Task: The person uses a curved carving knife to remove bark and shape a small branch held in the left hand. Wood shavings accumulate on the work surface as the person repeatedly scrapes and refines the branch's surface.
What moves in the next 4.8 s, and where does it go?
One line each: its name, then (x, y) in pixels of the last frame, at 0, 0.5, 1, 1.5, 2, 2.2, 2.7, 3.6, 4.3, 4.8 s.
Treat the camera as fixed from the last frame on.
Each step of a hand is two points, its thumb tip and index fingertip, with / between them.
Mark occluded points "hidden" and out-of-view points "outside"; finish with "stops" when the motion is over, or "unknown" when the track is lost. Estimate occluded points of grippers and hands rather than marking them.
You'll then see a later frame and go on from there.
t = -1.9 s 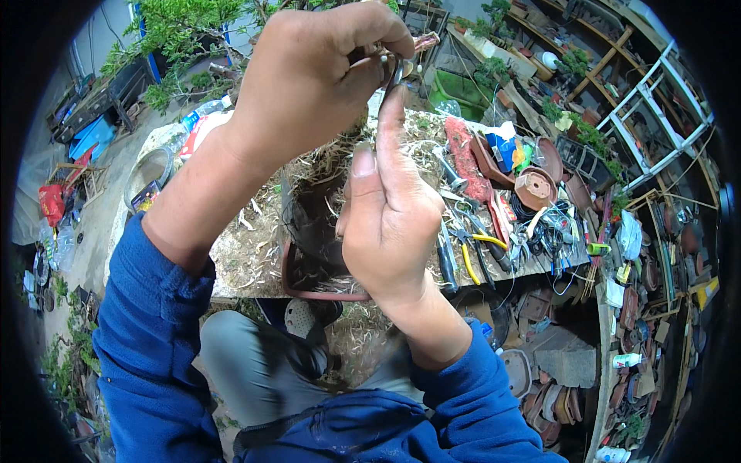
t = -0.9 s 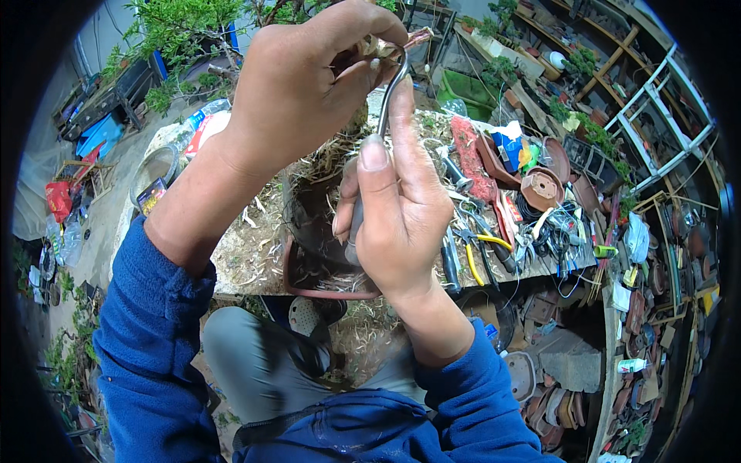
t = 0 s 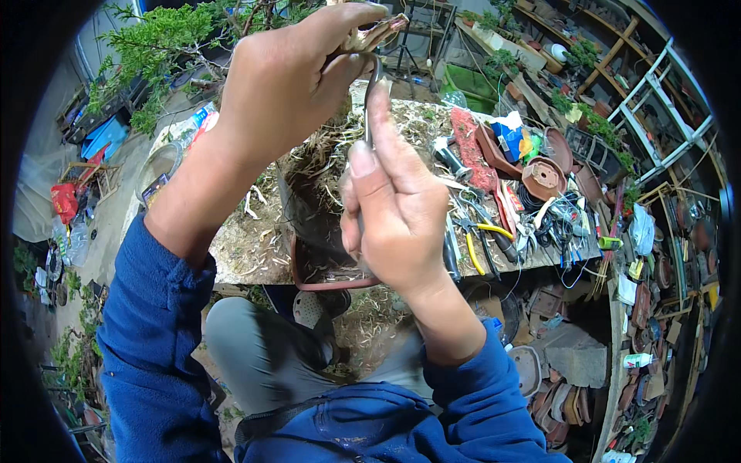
curved carving knife: (368, 130) (371, 121) (374, 56) (379, 121) (366, 114) (366, 59) (367, 129) (371, 62) (352, 114) (363, 173)
juniper bonsai in black pot: (330, 133) (329, 138) (325, 140) (337, 132) (333, 129) (322, 138) (333, 134) (317, 149) (321, 152) (328, 109)
left hand: (350, 62)/(376, 13) (352, 67)/(383, 14) (351, 45)/(376, 34) (349, 49)/(372, 33) (347, 53)/(374, 28) (341, 48)/(365, 36) (354, 52)/(380, 38) (353, 60)/(379, 31) (350, 71)/(384, 20) (339, 109)/outside
right hand: (358, 157)/(370, 93) (359, 144)/(382, 81) (352, 133)/(373, 68) (374, 143)/(380, 82) (356, 133)/(378, 69) (336, 147)/(367, 72) (356, 157)/(369, 91) (339, 145)/(368, 75) (341, 181)/(358, 108) (348, 195)/(375, 129)

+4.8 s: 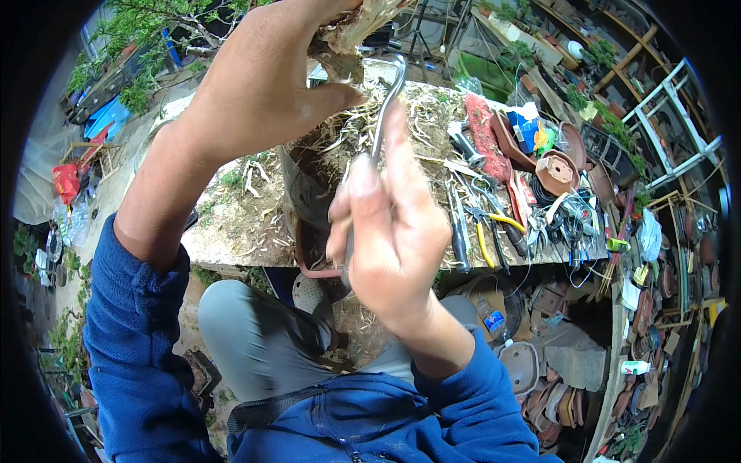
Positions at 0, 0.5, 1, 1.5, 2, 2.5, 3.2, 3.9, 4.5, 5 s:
curved carving knife: (376, 148) (383, 35) (390, 37) (396, 103) (359, 160) (387, 30) (357, 149) (380, 37) (360, 77) (391, 31)
juniper bonsai in black pot: (342, 75) (307, 129) (336, 108) (344, 102) (343, 71) (314, 128) (338, 64) (311, 123) (330, 129) (325, 132)
left hand: (353, 78)/outside (367, 19)/(393, 11) (363, 17)/(382, 18) (362, 22)/(386, 17) (341, 64)/outside (363, 20)/(393, 8) (347, 61)/outside (357, 21)/(382, 20) (358, 41)/outside (362, 39)/outside
right hand: (359, 171)/(392, 102) (328, 110)/(384, 43) (364, 134)/(382, 59) (391, 132)/(402, 56) (347, 184)/(366, 117) (343, 122)/(382, 48) (346, 173)/(369, 107) (332, 127)/(372, 57) (350, 154)/(374, 78) (351, 135)/(390, 56)

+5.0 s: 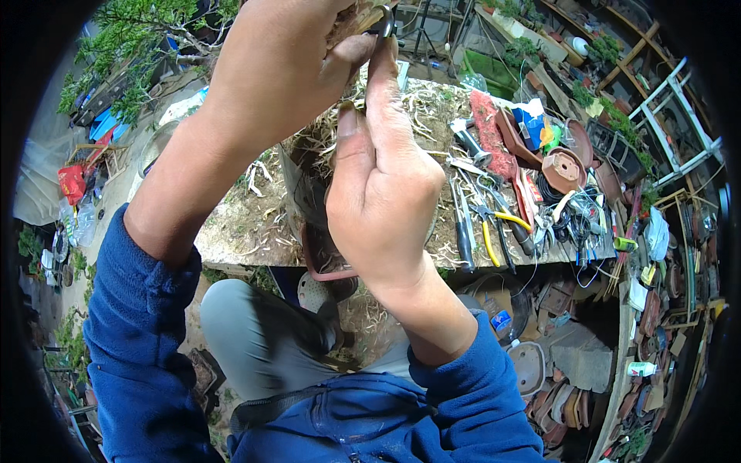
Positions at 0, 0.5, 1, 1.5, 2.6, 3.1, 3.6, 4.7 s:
curved carving knife: (386, 25) (367, 35) (359, 69) (399, 169) (376, 84) (380, 85) (388, 98) (400, 102)
juniper bonsai in black pot: (322, 130) (312, 124) (322, 130) (343, 86) (335, 52) (337, 54) (346, 63) (348, 65)
left hand: (358, 35)/outside (355, 32)/(372, 24) (343, 40)/outside (338, 93)/outside (294, 77)/outside (307, 76)/outside (306, 80)/outside (310, 66)/outside
right hand: (349, 132)/(385, 51) (336, 133)/(354, 67) (341, 168)/(375, 79) (386, 176)/(394, 127) (352, 33)/(351, 23) (359, 40)/(353, 27) (367, 62)/(376, 43) (383, 62)/(386, 57)

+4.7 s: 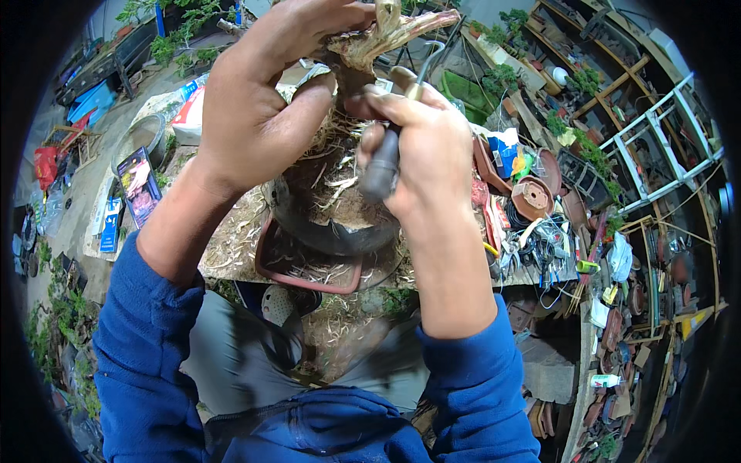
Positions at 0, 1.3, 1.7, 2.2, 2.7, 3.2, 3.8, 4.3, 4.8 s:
curved carving knife: (394, 130) (369, 177) (409, 123) (394, 113) (380, 127) (382, 157) (368, 123) (377, 246) (444, 180)
juniper bonsai in black pot: (351, 87) (348, 86) (347, 96) (351, 118) (352, 106) (352, 85) (333, 121) (352, 101) (375, 142)
left hand: (314, 83)/outside (375, 67)/(385, 8) (318, 68)/(327, 20) (350, 61)/(372, 16) (364, 57)/(371, 32) (351, 88)/(378, 25) (360, 55)/(360, 26) (336, 128)/(339, 60) (349, 60)/(370, 75)
right hand: (384, 88)/(386, 82) (363, 179)/(341, 171) (394, 137)/(388, 122) (379, 135)/(365, 138) (366, 148)/(368, 167) (369, 165)/(352, 173) (355, 131)/(338, 174) (382, 248)/(357, 242) (435, 177)/(416, 161)

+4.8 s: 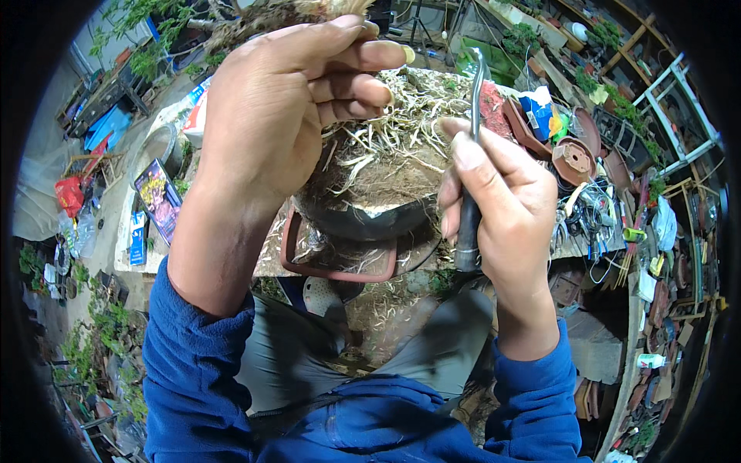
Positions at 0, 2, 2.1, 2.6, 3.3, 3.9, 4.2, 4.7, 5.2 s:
curved carving knife: (475, 145) (453, 88) (453, 88) (478, 65) outside (436, 67) (449, 141) (460, 29) outside
juniper bonsai in black pot: (388, 110) (221, 50) (221, 50) (222, 88) (223, 89) (220, 94) (222, 92) (219, 90) (216, 92)
left hand: (335, 24)/(367, 38) (364, 84)/(344, 12) (365, 79)/(345, 2) outside outside (411, 12)/outside (414, 28)/outside outside outside
right hand: (463, 143)/(440, 127) (447, 81)/(457, 43) (447, 84)/(461, 43) (472, 109)/(463, 13) (475, 141)/outside (437, 170)/(440, 66) (441, 164)/(448, 72) (459, 94)/outside (472, 107)/outside

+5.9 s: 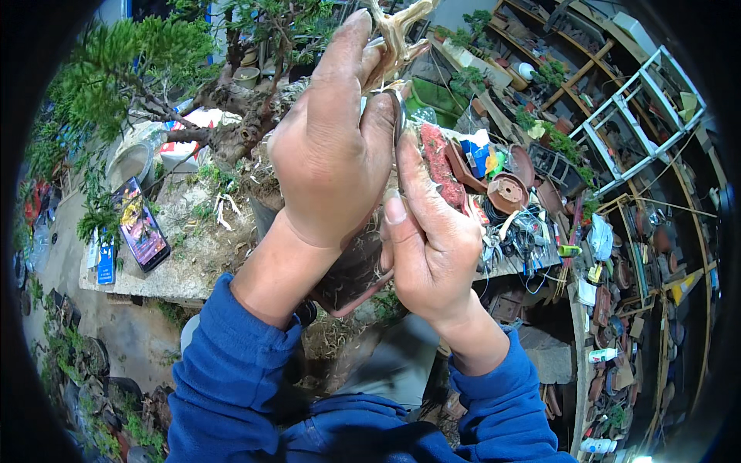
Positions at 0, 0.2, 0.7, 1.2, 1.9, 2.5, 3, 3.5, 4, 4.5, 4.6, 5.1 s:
curved carving knife: (398, 145) (402, 179) (414, 124) (403, 100) (389, 188) (401, 89) (389, 101) (387, 149) (389, 92) (387, 91) (386, 96) (375, 160)
juniper bonsai in black pot: (245, 133) (247, 132) (245, 132) (246, 136) (234, 127) (241, 131) (235, 138) (225, 137) (235, 135) (230, 140) (228, 140) (240, 138)
left hand: (381, 85)/(361, 11) (390, 73)/(381, 13) (393, 61)/(397, 36) (381, 64)/(394, 21) (361, 119)/(380, 20) (377, 64)/(396, 38) (362, 66)/(392, 27) (355, 85)/(381, 12) (371, 58)/(392, 13) (361, 68)/(377, 27) (363, 69)/(375, 24) (364, 103)/(396, 19)
right hand: (395, 200)/(400, 138) (393, 201)/(405, 137) (407, 164)/(414, 100) (396, 173)/(405, 111) (377, 209)/(386, 153) (391, 152)/(408, 93) (383, 168)/(393, 110) (388, 183)/(397, 128) (393, 152)/(396, 93) (382, 167)/(396, 107) (377, 169)/(396, 108) (372, 211)/(381, 159)

